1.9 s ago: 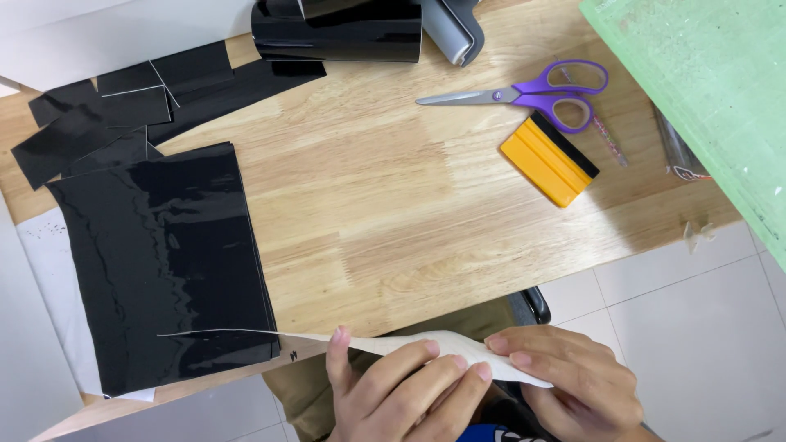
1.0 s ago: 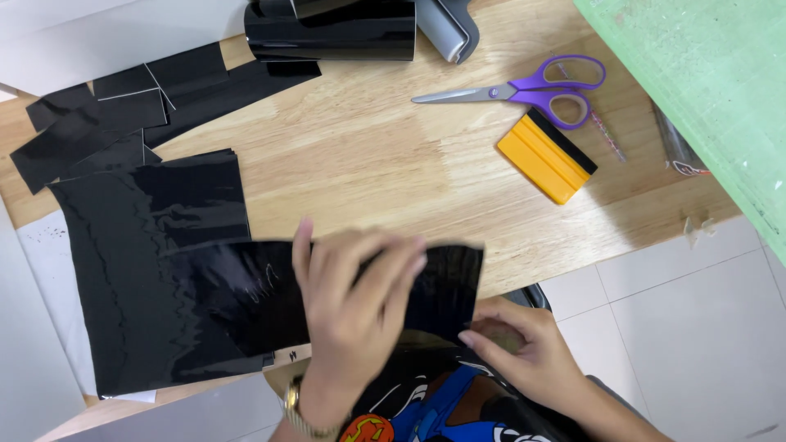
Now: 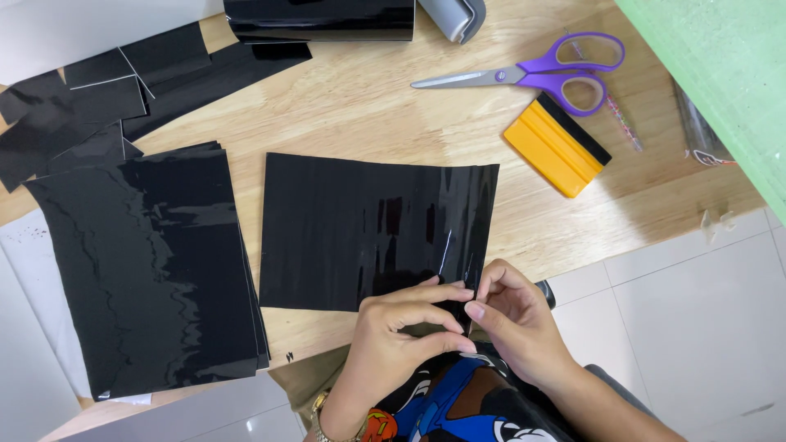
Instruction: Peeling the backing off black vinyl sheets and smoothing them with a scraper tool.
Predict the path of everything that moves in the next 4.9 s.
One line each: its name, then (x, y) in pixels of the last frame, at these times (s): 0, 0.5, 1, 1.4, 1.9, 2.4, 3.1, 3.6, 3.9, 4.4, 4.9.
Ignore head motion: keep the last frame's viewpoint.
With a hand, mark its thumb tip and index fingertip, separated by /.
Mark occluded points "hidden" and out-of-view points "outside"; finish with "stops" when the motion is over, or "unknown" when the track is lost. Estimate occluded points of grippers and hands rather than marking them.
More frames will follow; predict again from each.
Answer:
glossy black vinyl sheet with white backing: (375, 237) (377, 234) (363, 224) (345, 263) (340, 259) (318, 284) (353, 247) (369, 239) (376, 234) (374, 234) (369, 232)
orange scraper with black edge: (555, 145) (555, 145) (555, 145) (555, 145) (555, 145) (550, 145) (466, 207) (498, 230) (433, 249) (505, 120) (422, 83)
left hand: (476, 343)/(468, 334) (470, 335)/(471, 329) (426, 296)/(430, 297) (312, 279)/(319, 282) (295, 333)/(306, 323) (364, 372)/(379, 345) (413, 314)/(412, 302) (422, 311)/(419, 298) (413, 312)/(418, 308) (414, 309)/(412, 306) (413, 311)/(411, 306)
right hand: (470, 305)/(483, 305) (469, 305)/(485, 305) (466, 309)/(478, 291) (475, 292)/(457, 271) (473, 285)/(453, 263) (535, 169)/(576, 116) (448, 225)/(473, 164) (482, 240)/(479, 194) (421, 268)/(440, 234) (494, 144)/(522, 76) (407, 104)/(430, 36)

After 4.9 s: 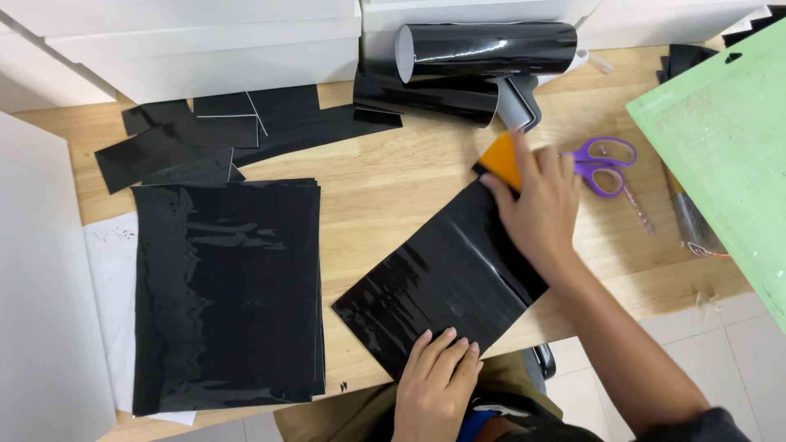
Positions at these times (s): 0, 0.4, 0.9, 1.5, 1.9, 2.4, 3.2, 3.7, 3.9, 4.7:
glossy black vinyl sheet with white backing: (445, 277) (440, 290) (449, 347) (203, 350) hidden hidden hidden hidden hidden hidden
stack of black vinyl sheets: (228, 295) (228, 295) (228, 295) (228, 295) (246, 311) (294, 297) (310, 307) (275, 296) (254, 293) (245, 306)
orange scraper with black edge: (504, 162) (471, 183) (592, 215) (569, 241) stops
left hand: (479, 355)/(477, 351) (479, 358)/(477, 352) outside/(432, 418) (284, 438)/(236, 428) outside/(227, 435) outside outside (195, 426)/(183, 431) (201, 415)/(182, 411) (262, 402)/(178, 406)
right hand: (485, 176)/(515, 129) (453, 200)/(478, 149) (608, 216)/(613, 185) (410, 244)/(410, 190) (283, 243)/(263, 200) (368, 262)/(351, 245) (370, 262)/(361, 267) (361, 252)/(333, 232) (355, 246)/(342, 239) (489, 92)/(497, 19)

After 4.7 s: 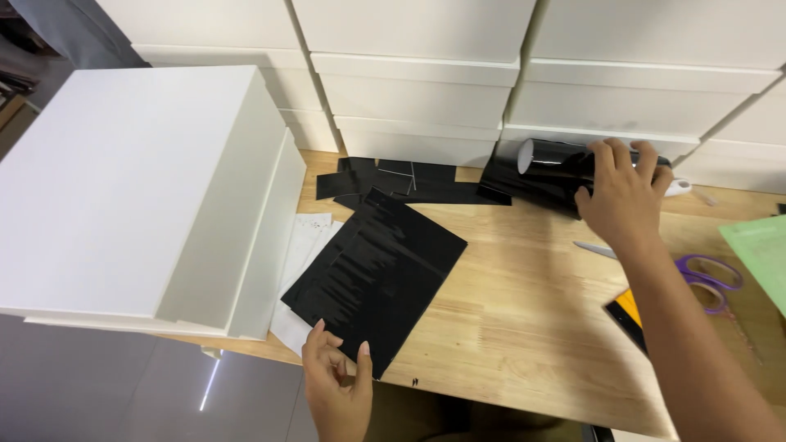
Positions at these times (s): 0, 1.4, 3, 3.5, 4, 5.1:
roll of black vinyl with white backing: (589, 161) (567, 331) (535, 310) (485, 301) (521, 283) (546, 334)
left hand: (364, 348)/(321, 322) (522, 302)/(485, 232) (547, 372)/(539, 370) (519, 327)/(525, 306) (537, 341)/(545, 336) (528, 320)/(535, 312)
right hand: (583, 192)/(594, 146) (592, 394)/(623, 422) unknown

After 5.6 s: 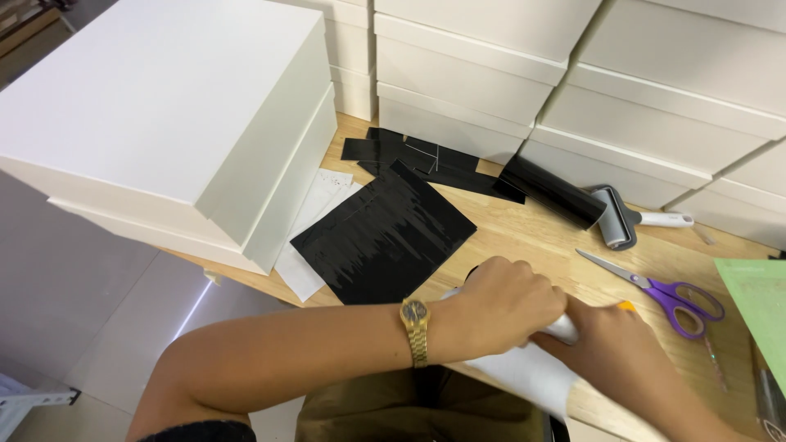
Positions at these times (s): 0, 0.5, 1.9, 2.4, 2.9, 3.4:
left hand: (520, 338)/(532, 307) (509, 332)/(520, 313) (519, 349)/(509, 327) (517, 310)/(505, 312) (525, 299)/(520, 308) (535, 324)/(519, 325)
right hand: (531, 340)/(560, 336) (535, 370)/(551, 324) (557, 334)/(583, 331) (576, 326)/(580, 328) (553, 342)/(557, 340) (550, 331)/(558, 325)

